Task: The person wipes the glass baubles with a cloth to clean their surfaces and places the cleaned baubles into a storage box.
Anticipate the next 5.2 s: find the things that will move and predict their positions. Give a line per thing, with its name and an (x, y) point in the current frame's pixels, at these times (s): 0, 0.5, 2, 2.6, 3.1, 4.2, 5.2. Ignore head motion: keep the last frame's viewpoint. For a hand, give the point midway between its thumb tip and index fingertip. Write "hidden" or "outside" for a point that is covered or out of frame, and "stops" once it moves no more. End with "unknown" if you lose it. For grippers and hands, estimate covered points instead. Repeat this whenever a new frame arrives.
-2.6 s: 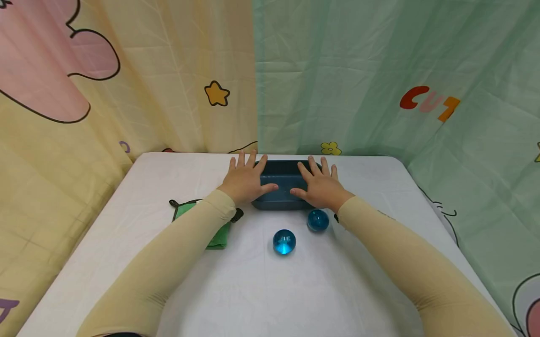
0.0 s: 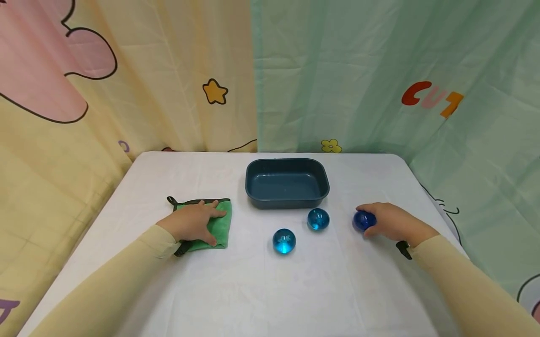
green cloth: (203, 224) (205, 223) (237, 207) (265, 210) (263, 205) (262, 208) (259, 207)
dark blue glass ball: (364, 221) (365, 221) (318, 208) (284, 197) (280, 196) (279, 199) (276, 199)
left hand: (219, 230) (219, 231) (238, 198) (269, 195) (271, 193) (272, 198) (269, 198)
right hand: (360, 224) (360, 224) (314, 210) (282, 200) stops

